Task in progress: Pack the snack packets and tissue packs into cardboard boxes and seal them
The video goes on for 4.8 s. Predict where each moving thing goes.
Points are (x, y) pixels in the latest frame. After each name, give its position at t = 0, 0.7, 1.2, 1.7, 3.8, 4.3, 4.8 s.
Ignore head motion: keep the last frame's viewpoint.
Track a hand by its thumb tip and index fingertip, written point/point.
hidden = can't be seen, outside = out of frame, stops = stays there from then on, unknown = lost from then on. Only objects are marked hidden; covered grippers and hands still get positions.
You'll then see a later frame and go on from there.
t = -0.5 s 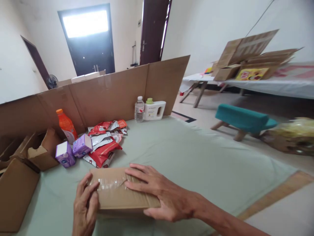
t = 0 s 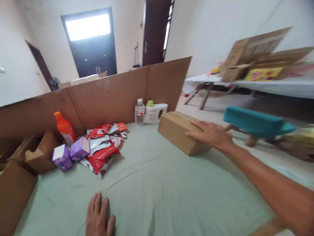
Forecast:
cardboard box with loose flaps: (124, 175) (141, 145) stops
long taped cardboard box: (14, 195) (14, 195) outside (92, 206) hidden (98, 235) (98, 225)
large red snack packet: (102, 157) (102, 157) (116, 180) (137, 185) outside stops
white patterned snack packet: (93, 167) (93, 167) (93, 167) (93, 167) (93, 167) (99, 165) (115, 162)
left hand: (108, 213)/(107, 198) (117, 231)/(112, 211) outside outside unknown

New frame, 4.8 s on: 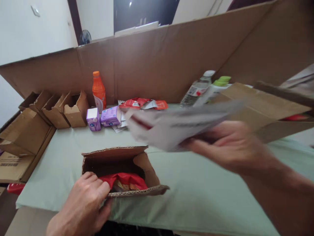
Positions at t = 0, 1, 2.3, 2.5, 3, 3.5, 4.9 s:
long taped cardboard box: (122, 172) (122, 179) (125, 175) (123, 179) (124, 180) hidden (125, 174)
white patterned snack packet: (179, 126) (134, 187) (120, 173) stops
white patterned snack packet: (131, 115) (131, 115) (131, 115) (131, 116) (147, 108) (127, 166) (115, 169)
left hand: (106, 193)/(106, 204) (96, 196)/(96, 192) (105, 197)/(104, 194) (105, 200)/(105, 193) (108, 199)/(104, 194) unknown
right hand: (174, 141)/(171, 140) (162, 170)/(144, 177) (134, 146)/(122, 147) (138, 117)/(132, 117) (158, 107)/(154, 112) (146, 168)/(133, 176) (139, 146)/(130, 140)

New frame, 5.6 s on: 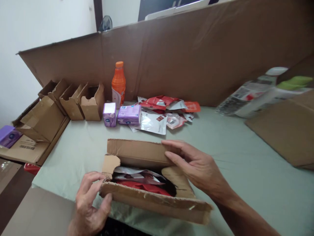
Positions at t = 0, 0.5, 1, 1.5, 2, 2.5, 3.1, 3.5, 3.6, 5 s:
long taped cardboard box: (150, 182) (149, 188) (145, 184) (149, 179) (147, 187) (141, 169) outside outside stops
small taped cardboard box: (92, 102) (92, 102) (92, 102) (92, 102) (92, 102) (92, 102) (92, 102) (92, 102) (92, 102) (128, 167)
left hand: (105, 191)/(109, 184) (103, 183)/(105, 171) (103, 181)/(99, 163) (102, 183)/(111, 173) (101, 178)/(111, 168) (117, 165)/(124, 156) (141, 174)/(145, 163) (137, 195)/(146, 181) (137, 196)/(145, 182) (105, 191)/(107, 194)
right hand: (166, 152)/(160, 145) (198, 188)/(170, 157) (175, 190)/(159, 167) (166, 141)/(158, 149) outside/(159, 186) (186, 203)/(168, 173) outside (220, 185)/(217, 167) (220, 185)/(217, 167) (161, 128)/(158, 125)

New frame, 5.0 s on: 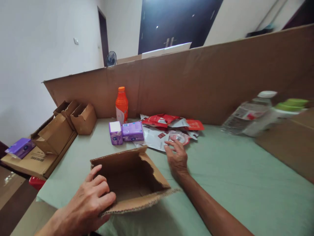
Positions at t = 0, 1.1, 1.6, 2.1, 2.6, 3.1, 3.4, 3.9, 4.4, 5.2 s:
small taped cardboard box: (132, 182) (131, 196) (131, 196) (131, 192) (122, 185) (129, 182) (128, 181) (130, 214) (130, 204) (124, 178)
purple tissue pack: (116, 132) (117, 144) (137, 149) (124, 180) (108, 184) (111, 183) stops
purple tissue pack: (133, 131) (133, 131) (133, 131) (133, 131) (133, 131) (133, 131) (133, 131) (114, 150) (133, 163) (131, 174)
left hand: (109, 204)/(111, 207) (76, 171)/(75, 137) (112, 198)/(77, 160) (102, 207)/(110, 210) (107, 216)/(108, 217) (111, 193)/(109, 205) (109, 197)/(116, 199) (113, 173)/(88, 128) (125, 201)/(124, 181) (113, 210)/(108, 202)
right hand: (166, 146)/(163, 144) (133, 185)/(118, 109) (141, 164)/(133, 122) (133, 189)/(127, 177) (115, 191)/(108, 182) (138, 138)/(129, 119) (137, 135)/(134, 123) (161, 161)/(122, 135) (145, 167)/(136, 142) (142, 180)/(126, 167)

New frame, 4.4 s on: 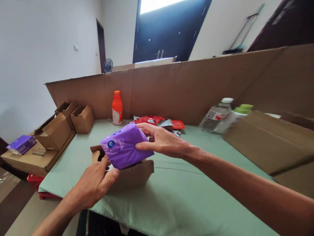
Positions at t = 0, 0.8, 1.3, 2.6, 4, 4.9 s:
small taped cardboard box: (124, 170) (119, 164) (119, 164) (137, 163) (238, 137) (238, 137)
small open cardboard box: (82, 119) (82, 119) (82, 119) (82, 119) (85, 117) (142, 154)
purple tissue pack: (127, 146) (125, 161) (128, 158) hidden hidden hidden
left hand: (120, 169)/(119, 161) (110, 187)/(106, 182) (96, 182)/(90, 162) (120, 165)/(124, 156) (88, 114)/(85, 110) (112, 163)/(123, 165)
right hand: (135, 147)/(129, 132) (134, 165)/(121, 155) (148, 174)/(140, 154) (161, 182)/(153, 157) (166, 172)/(164, 164) (164, 139)/(159, 132)

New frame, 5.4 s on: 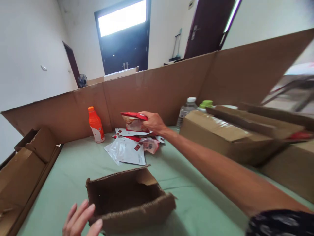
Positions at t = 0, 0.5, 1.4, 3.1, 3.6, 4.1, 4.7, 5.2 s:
small open cardboard box: (130, 200) (130, 200) (130, 200) (130, 200) (135, 205) (145, 207) (141, 209) (140, 205)
red snack packet with food picture: (135, 121) hidden outside (128, 212) (129, 207) (149, 218) (152, 216) (152, 216)
silver-white packet with red label: (132, 151) (132, 151) (132, 151) (132, 151) (132, 151) (132, 151) (135, 160) (129, 153)
right hand: (141, 122)/(136, 117) outside (248, 230)/(231, 208) unknown

